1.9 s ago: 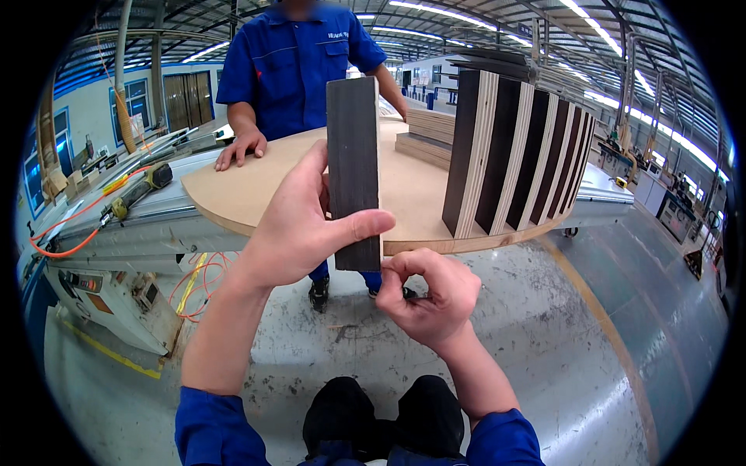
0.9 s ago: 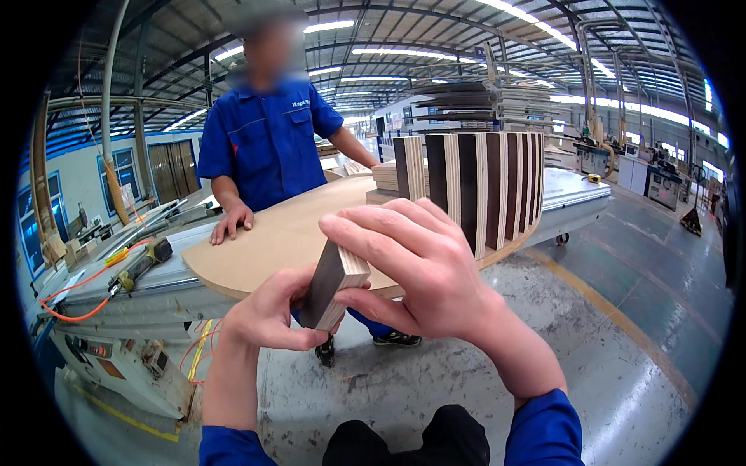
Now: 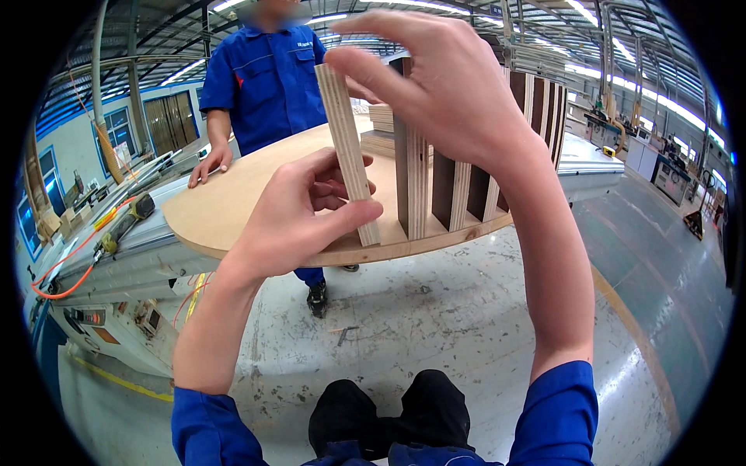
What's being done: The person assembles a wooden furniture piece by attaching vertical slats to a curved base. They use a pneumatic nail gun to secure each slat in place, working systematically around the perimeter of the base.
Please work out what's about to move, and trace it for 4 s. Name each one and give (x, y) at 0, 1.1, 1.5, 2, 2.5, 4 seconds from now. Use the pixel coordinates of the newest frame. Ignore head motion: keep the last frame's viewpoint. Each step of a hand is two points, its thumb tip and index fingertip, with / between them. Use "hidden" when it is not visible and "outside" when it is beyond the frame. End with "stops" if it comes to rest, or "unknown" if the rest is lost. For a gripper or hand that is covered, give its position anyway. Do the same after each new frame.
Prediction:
left hand: (378, 214)/(368, 167) (369, 247)/(358, 204) (363, 254)/(356, 191) (368, 246)/(364, 199) (363, 254)/(362, 202) (363, 250)/(359, 204)
right hand: (331, 61)/(351, 33) (331, 95)/(364, 63) (326, 103)/(355, 67) (330, 114)/(360, 79) (332, 114)/(360, 79) (340, 109)/(360, 77)

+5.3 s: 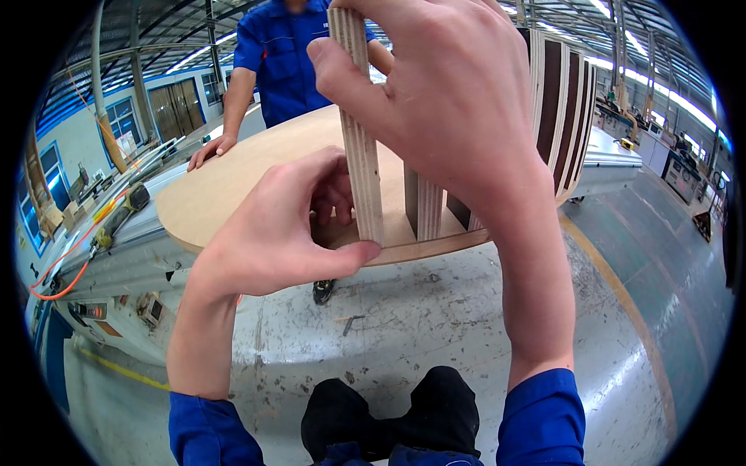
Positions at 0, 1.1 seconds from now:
black-faced plywood slat: (359, 134) (349, 146)
right hand: (336, 74)/(355, 36) (321, 51)/(334, 16)

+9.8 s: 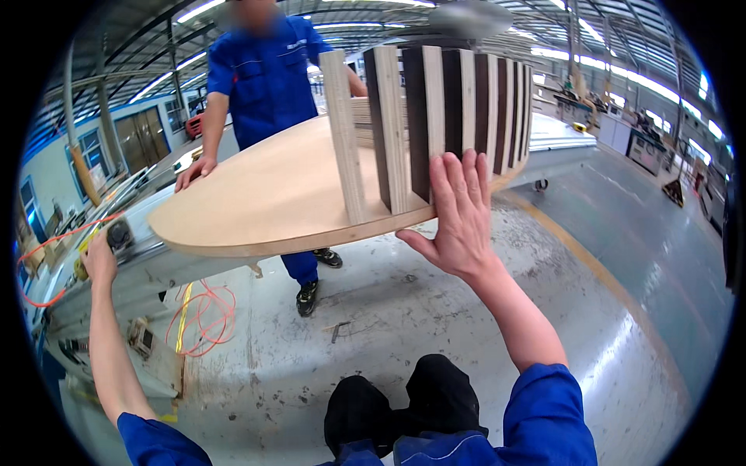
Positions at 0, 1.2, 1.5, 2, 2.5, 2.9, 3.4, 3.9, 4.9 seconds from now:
brown-faced plywood slat: hidden hidden hidden hidden hidden hidden hidden (302, 128) (348, 135)
green pneumatic nail gun: (112, 236) (125, 227) (121, 233) stops
left hand: (102, 248)/(104, 229) (115, 238)/(115, 221) (159, 154)/(158, 138) (399, 119)/(402, 97) (393, 117)/(391, 106) (395, 118)/(395, 107) (324, 154)/(320, 126) (310, 98)/(303, 78) (369, 187)/(358, 155)
right hand: (398, 229)/(433, 155) (483, 161)/(514, 116) (474, 161)/(508, 115) (452, 161)/(490, 121) (424, 207)/(476, 161) (428, 202)/(476, 161) (435, 205)/(475, 164) (486, 170)/(505, 127) (325, 86)/(338, 60)

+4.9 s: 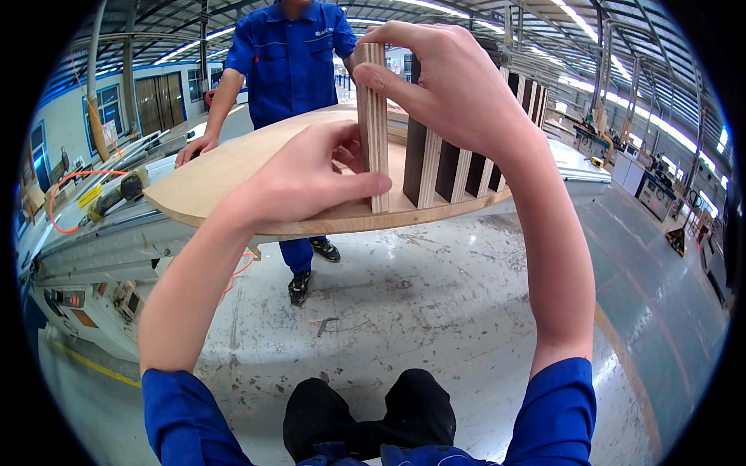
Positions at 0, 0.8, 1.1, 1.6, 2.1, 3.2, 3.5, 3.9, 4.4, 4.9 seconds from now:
brown-faced plywood slat: (373, 128) (386, 128) stops
left hand: (386, 186)/(378, 151) (391, 217)/(380, 178) (386, 215)/(376, 172) (386, 216)/(375, 171) (387, 214)/(379, 174) (384, 218)/(376, 174) (383, 220)/(372, 180) (383, 218)/(372, 179) (390, 224)/(377, 169) (382, 221)/(378, 174)
right hand: (360, 73)/(376, 50) (385, 71)/(397, 52) (389, 72)/(406, 63) (388, 73)/(405, 61) (394, 71)/(423, 59) (397, 72)/(418, 59) (397, 72)/(418, 59) (398, 73)/(422, 60) (389, 67)/(416, 57) (389, 66)/(415, 56)

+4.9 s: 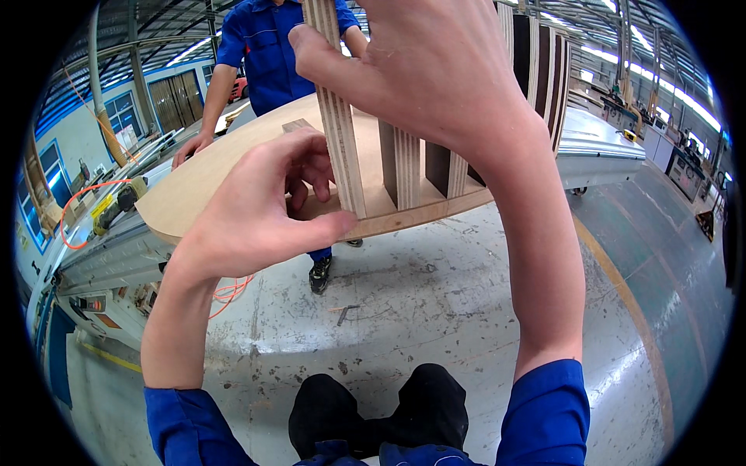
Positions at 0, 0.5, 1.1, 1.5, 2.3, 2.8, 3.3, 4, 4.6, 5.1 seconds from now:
brown-faced plywood slat: (336, 111) (336, 110) (336, 110) (380, 103) (334, 107) (331, 107) (333, 115) (329, 121) (334, 117) (335, 117)
green pneumatic nail gun: (119, 204) (119, 204) (119, 204) (119, 204) (114, 213) (218, 378) (359, 324) (385, 318) (393, 319) (394, 323)
left hand: (349, 223)/(347, 163) (353, 217)/(343, 176) (349, 220)/(344, 160) (203, 158)/(196, 129) (108, 232)/(101, 219) (210, 385)/(191, 370) (330, 317)/(350, 310) (356, 302)/(377, 299) (359, 306)/(385, 297) (358, 307)/(381, 301)
right hand: (314, 27)/(356, 7) (313, 29)/(364, 18) (313, 30)/(347, 18) (372, 18)/outside (310, 31)/(325, 1) (302, 28)/(320, 1) (301, 30)/outside (300, 20)/outside (308, 20)/(336, 1) (312, 24)/(341, 6)

